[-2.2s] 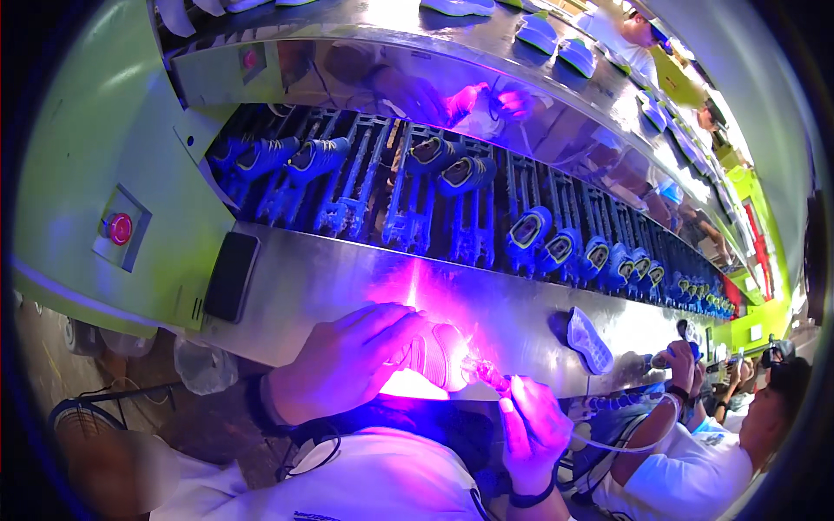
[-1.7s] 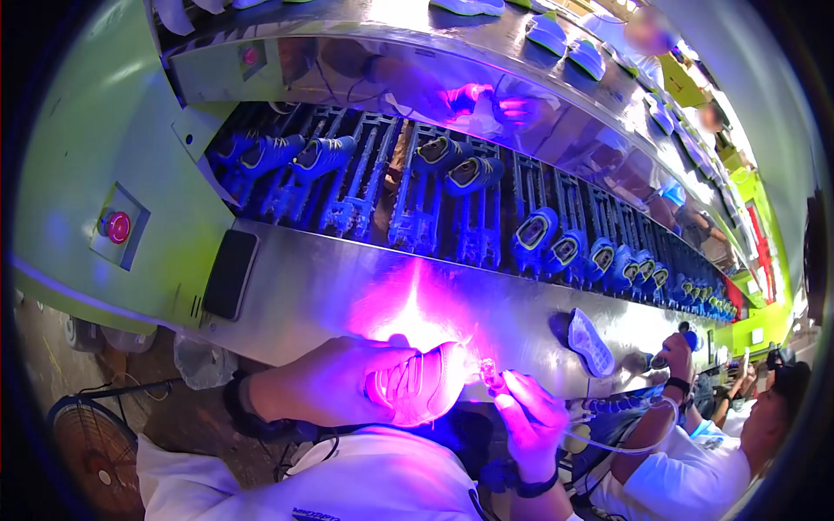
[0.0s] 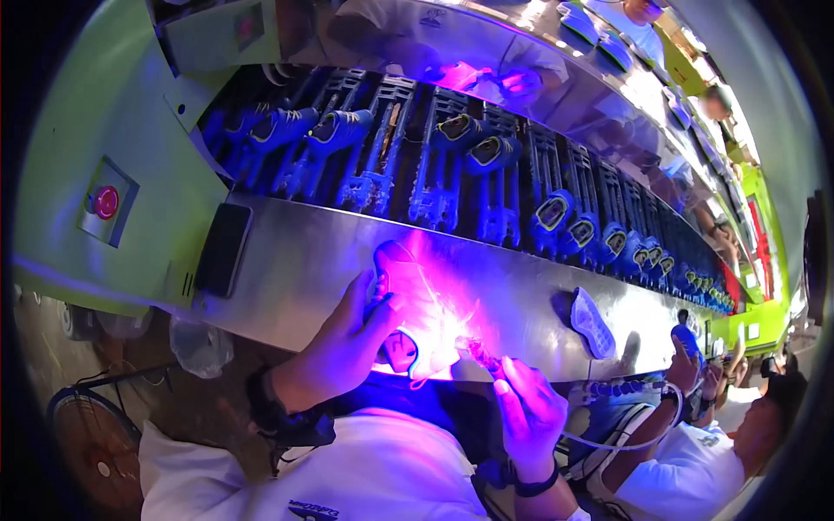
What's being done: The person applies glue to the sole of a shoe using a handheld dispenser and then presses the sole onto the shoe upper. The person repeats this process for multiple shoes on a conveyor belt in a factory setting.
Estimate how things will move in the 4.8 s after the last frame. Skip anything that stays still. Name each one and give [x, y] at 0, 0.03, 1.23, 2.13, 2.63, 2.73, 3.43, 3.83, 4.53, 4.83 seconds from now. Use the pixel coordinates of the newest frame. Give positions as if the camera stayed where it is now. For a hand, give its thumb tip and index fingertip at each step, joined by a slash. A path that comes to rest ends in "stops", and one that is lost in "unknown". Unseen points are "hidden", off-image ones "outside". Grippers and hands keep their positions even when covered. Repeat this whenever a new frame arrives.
glue brush dispenser with hose: [487, 359] [485, 356] [473, 349] [505, 302] [502, 298] [503, 300] [498, 295] [407, 291] [394, 314] [383, 329]
blue shoe upper on last: [410, 313] [411, 314] [406, 350] [522, 199] stops
blue shoe upper on last: [494, 152] [494, 152] [494, 152] [494, 152] [497, 166] [487, 184] [477, 188] stops
blue shoe upper on last: [460, 130] [460, 130] [460, 130] [460, 130] [460, 130] [460, 130] [449, 134] [325, 265] [315, 365] [306, 352]
left hand: [396, 311]/[387, 273] [395, 310]/[387, 275] [371, 325]/[414, 384] [517, 209]/[508, 186] [470, 184]/[486, 156] [461, 196]/[476, 169] [438, 144]/[430, 117] [332, 309]/[323, 241] [294, 368]/[317, 370] [289, 357]/[308, 364]
right hand: [498, 386]/[505, 364] [500, 384]/[507, 361] [480, 364]/[484, 343] [501, 326]/[505, 312] [497, 326]/[510, 308] [496, 326]/[509, 307] [492, 321]/[501, 306] [417, 329]/[429, 301] [411, 351]/[423, 319] [393, 368]/[405, 341]

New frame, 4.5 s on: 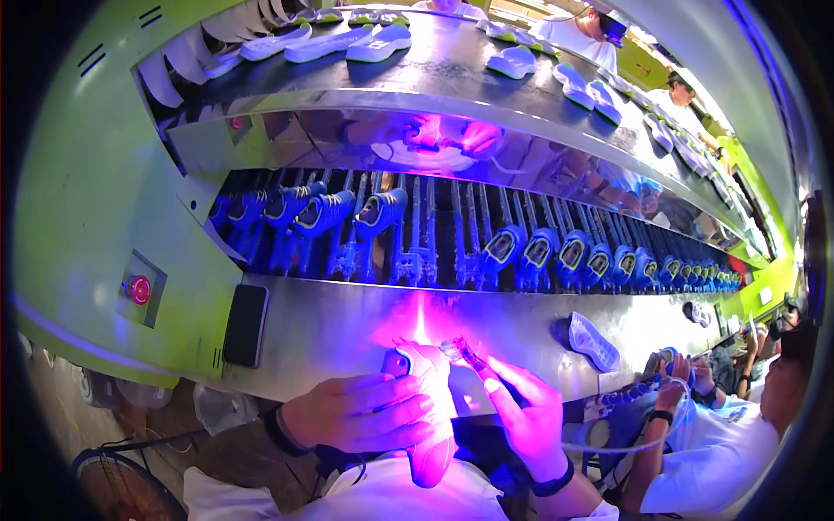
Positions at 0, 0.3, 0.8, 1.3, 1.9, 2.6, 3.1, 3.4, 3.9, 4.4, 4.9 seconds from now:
glue brush dispenser with hose: [472, 361] [464, 375] [463, 393] [462, 409] [464, 395] [458, 384] [448, 406] [446, 393] [429, 403] [424, 390] [411, 372]
blue shoe upper on last: [425, 410] [415, 402] [415, 403] [401, 375] [386, 368] [379, 387] [381, 380] [374, 386] [347, 363] [335, 344] [343, 367]
left hand: [395, 420]/[421, 416] [388, 412]/[411, 413] [384, 411]/[411, 411] [373, 391]/[395, 382] [374, 374]/[391, 334] [375, 428]/[383, 358] [377, 420]/[385, 359] [376, 421]/[381, 349] [350, 381]/[336, 315] [334, 348]/[327, 309] [320, 346]/[356, 357]
right hand: [491, 386]/[495, 360] [478, 402]/[483, 380] [474, 419]/[478, 397] [476, 430]/[478, 405] [475, 419]/[485, 397] [464, 407]/[468, 382] [450, 427]/[460, 402] [455, 413]/[462, 390] [435, 423]/[438, 403] [438, 413]/[440, 392] [441, 393]/[434, 374]

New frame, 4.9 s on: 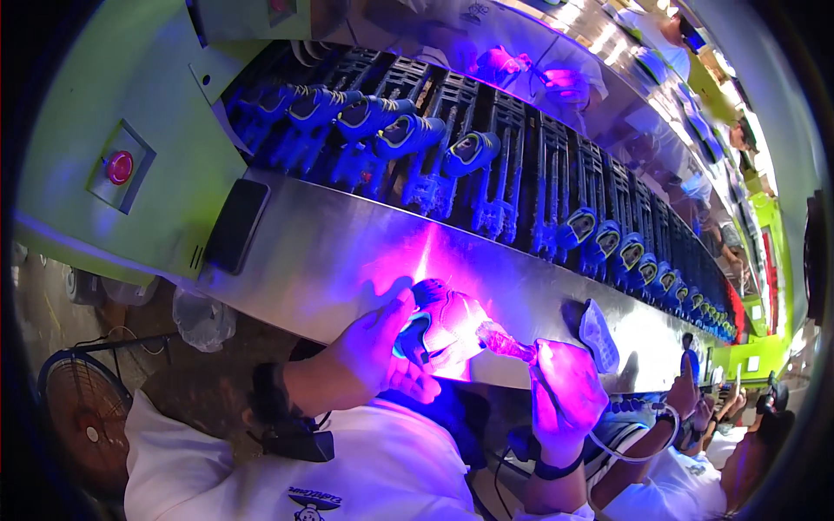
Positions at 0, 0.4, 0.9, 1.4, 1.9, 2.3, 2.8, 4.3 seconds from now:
glue brush dispenser with hose: [508, 345] [504, 345] [472, 346] [516, 301] [509, 297] [512, 303] [514, 298] [401, 360]
blue shoe upper on last: [437, 328] [439, 341] [425, 336] [525, 188] [535, 204] stops
blue shoe upper on last: [470, 152] [470, 152] [470, 152] [470, 152] [482, 146] [493, 186] stops
blue shoe upper on last: [409, 134] [409, 134] [409, 134] [409, 134] [409, 134] [409, 134] [400, 163] [320, 319]
left hand: [406, 296]/[431, 311] [409, 348]/[439, 362] [415, 351]/[428, 373] [516, 196]/[512, 158] [472, 162]/[475, 132] [496, 193]/[481, 168] [403, 199]/[394, 144] [311, 332]/[327, 326]
right hand: [533, 373]/[540, 354] [518, 365]/[525, 347] [485, 360]/[492, 336] [513, 323]/[517, 308] [506, 324]/[511, 307] [512, 323]/[517, 307] [509, 321]/[516, 305] [402, 390]/[416, 359]

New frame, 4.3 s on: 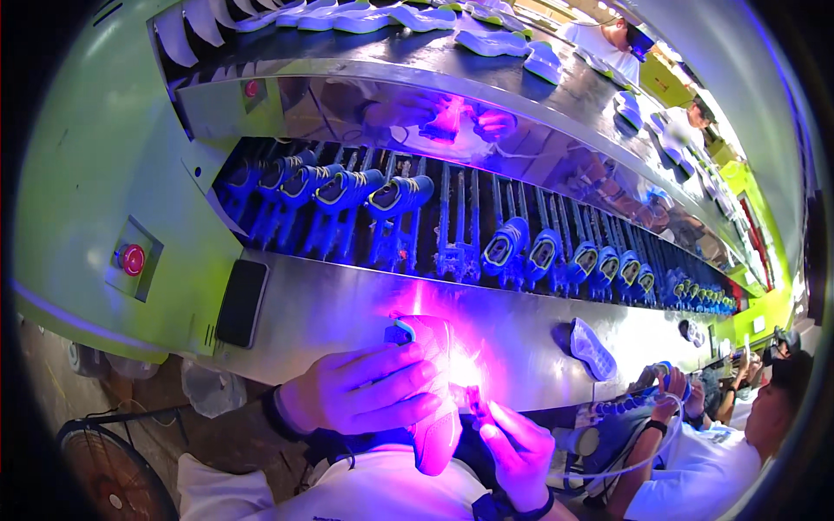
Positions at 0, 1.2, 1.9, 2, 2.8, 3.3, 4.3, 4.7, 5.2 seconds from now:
glue brush dispenser with hose: [478, 406] [482, 396] [473, 382] [471, 381] [453, 371] [440, 392] [427, 365] [427, 378] [447, 328]
blue shoe upper on last: [427, 391] [409, 370] [401, 389] [400, 387] [382, 375] [360, 339] [362, 362] [364, 376] [395, 274]
left hand: [410, 402]/[431, 394] [390, 382]/[410, 334] [391, 433]/[401, 359] [391, 432]/[400, 357] [383, 416]/[389, 339] [357, 349]/[355, 298] [334, 347]/[380, 381] [348, 381]/[374, 416] [378, 280]/[384, 248]
right hand: [485, 429]/[489, 402] [491, 421]/[499, 402] [478, 408]/[485, 381] [477, 408]/[484, 381] [461, 403]/[470, 378] [449, 415]/[454, 391] [448, 381]/[448, 365] [430, 393]/[434, 376] [449, 351]/[451, 335]

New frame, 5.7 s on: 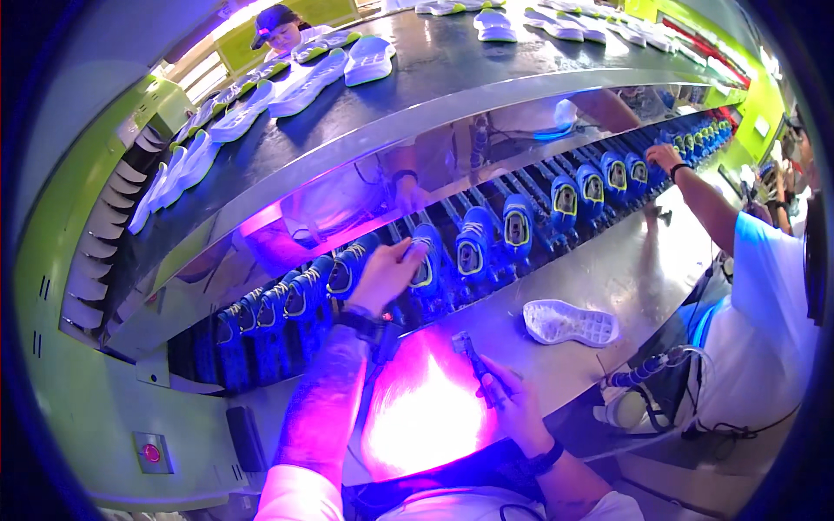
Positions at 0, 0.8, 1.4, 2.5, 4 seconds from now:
glue brush dispenser with hose: [472, 358] [466, 360] [464, 358] [374, 452] [358, 462]
blue shoe upper on last: [306, 288] [299, 293] [291, 367] [289, 481] [268, 465]
left hand: [424, 252]/[406, 235] [353, 277]/[316, 257] [317, 379]/[302, 340] [314, 489]/[309, 483] [298, 473]/[281, 435]
right hand: [486, 378]/[484, 358] [479, 377]/[475, 359] [472, 377]/[474, 357] [388, 477]/[385, 451] [382, 483]/[371, 467]

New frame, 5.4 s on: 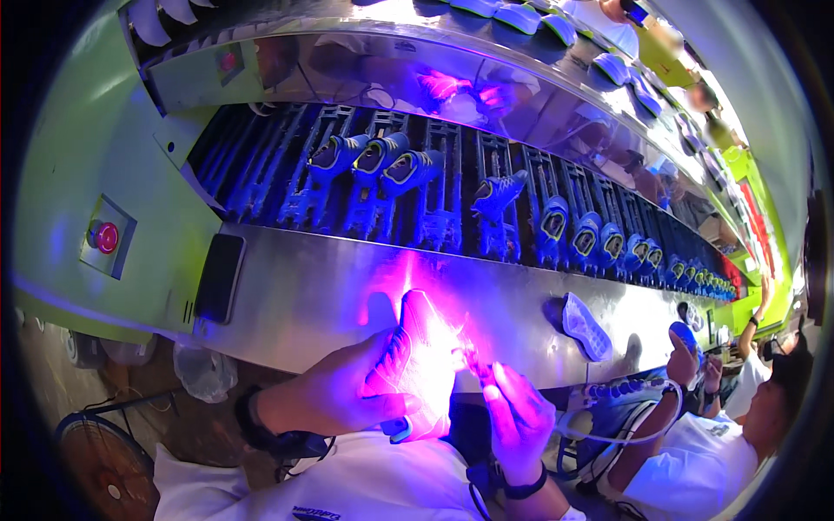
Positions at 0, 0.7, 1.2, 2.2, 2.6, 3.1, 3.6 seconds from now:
glue brush dispenser with hose: [480, 369] [460, 375] [460, 353] [458, 362] [473, 317] [497, 318] [490, 316]
blue shoe upper on last: [417, 365] [391, 331] [398, 340] [395, 360] [363, 317] [449, 199] [441, 206]
left hand: [408, 411]/[417, 332] [373, 340]/[368, 280] [371, 357]/[376, 315] [352, 353]/[389, 398] [338, 289]/[369, 275] [464, 213]/[446, 183] [412, 194]/[412, 167]
right hand: [489, 394]/[496, 371] [471, 398]/[474, 375] [486, 381]/[488, 358] [463, 378]/[463, 360] [481, 340]/[484, 322] [496, 338]/[499, 324] [489, 336]/[491, 322]

